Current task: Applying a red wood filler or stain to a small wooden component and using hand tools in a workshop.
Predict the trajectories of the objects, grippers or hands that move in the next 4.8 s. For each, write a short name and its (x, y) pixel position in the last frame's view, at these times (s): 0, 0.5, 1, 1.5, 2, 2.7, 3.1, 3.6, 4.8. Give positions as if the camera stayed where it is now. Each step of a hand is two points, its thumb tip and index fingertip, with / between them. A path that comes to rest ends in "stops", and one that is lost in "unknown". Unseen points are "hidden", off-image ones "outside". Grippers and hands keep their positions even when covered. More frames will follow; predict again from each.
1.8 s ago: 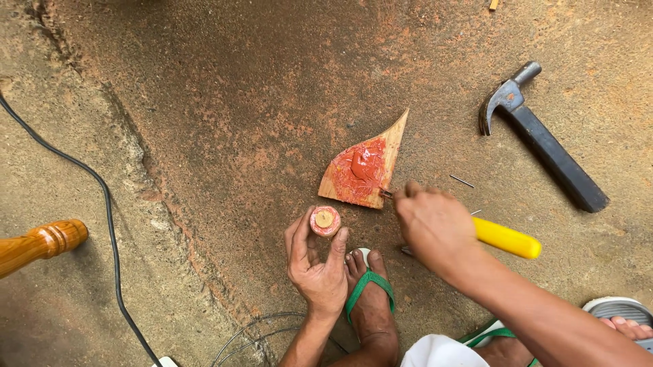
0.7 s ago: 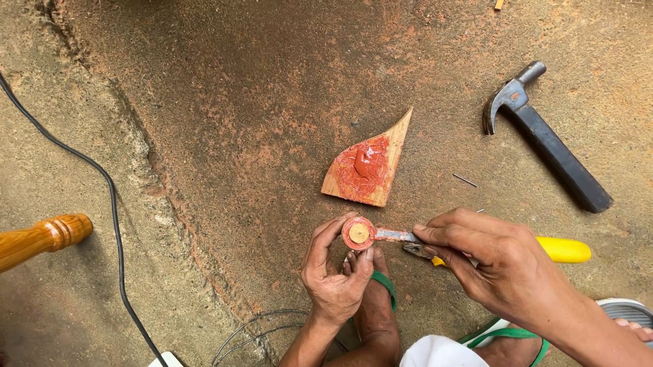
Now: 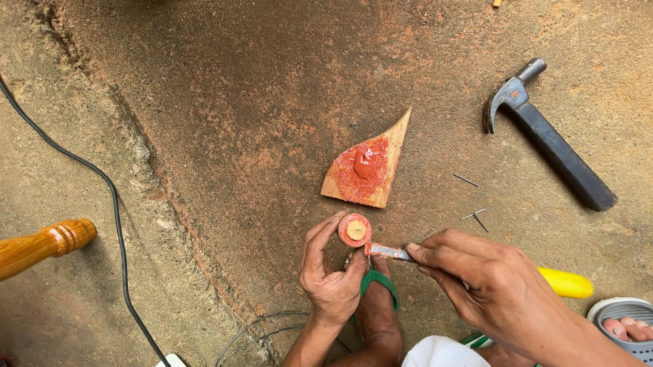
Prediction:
yellow-handled chisel: (477, 267) (493, 252) (487, 262) (409, 251) (407, 272) (406, 278) (458, 248) (518, 268) (522, 265)
right hand: (432, 276)/(414, 252) (439, 259)/(423, 235) (431, 263)/(418, 235) (424, 281)/(410, 254) (417, 301)/(409, 273) (418, 299)/(408, 273) (442, 255)/(437, 236) (444, 290)/(418, 248) (450, 267)/(440, 235)

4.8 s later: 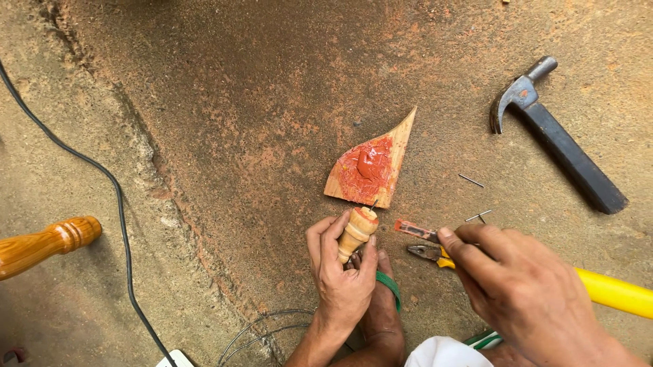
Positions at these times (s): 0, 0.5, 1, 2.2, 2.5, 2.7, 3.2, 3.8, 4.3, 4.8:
small turned wooden finial: (356, 232) (358, 232) (359, 231) (373, 244) (374, 241) (374, 242) (377, 240) (373, 235) (371, 240) (375, 254)
yellow-handled chisel: (536, 271) (521, 265) (535, 270) (545, 182) (540, 186) (537, 191) (536, 206) (554, 211) (506, 253) (497, 250)
left hand: (372, 241)/(345, 211) (372, 244)/(347, 214) (372, 244)/(347, 215) (375, 256)/(373, 241) (373, 254)/(373, 239) (374, 255)/(375, 238) (377, 252)/(375, 230) (376, 252)/(365, 222) (376, 260)/(364, 221) (375, 272)/(372, 229)
right hand: (459, 271)/(448, 238) (439, 278)/(424, 237) (444, 281)/(426, 237) (461, 245)/(441, 210) (452, 252)/(437, 222) (452, 254)/(439, 224) (453, 261)/(443, 228) (467, 263)/(445, 216) (467, 263)/(451, 236) (450, 266)/(439, 245)

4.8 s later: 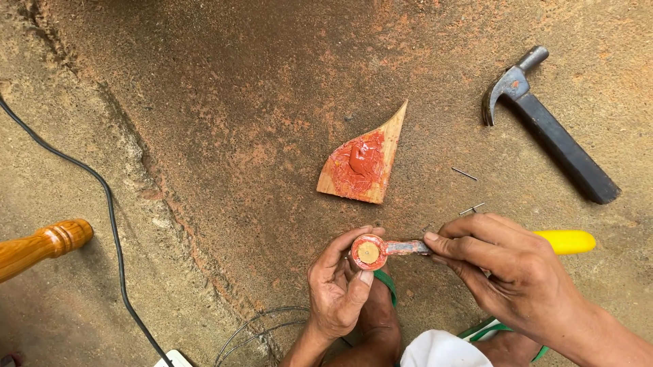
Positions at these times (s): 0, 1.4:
yellow-handled chisel: (488, 246) (509, 272)
right hand: (442, 263)/(430, 242) (456, 288)/(435, 253)

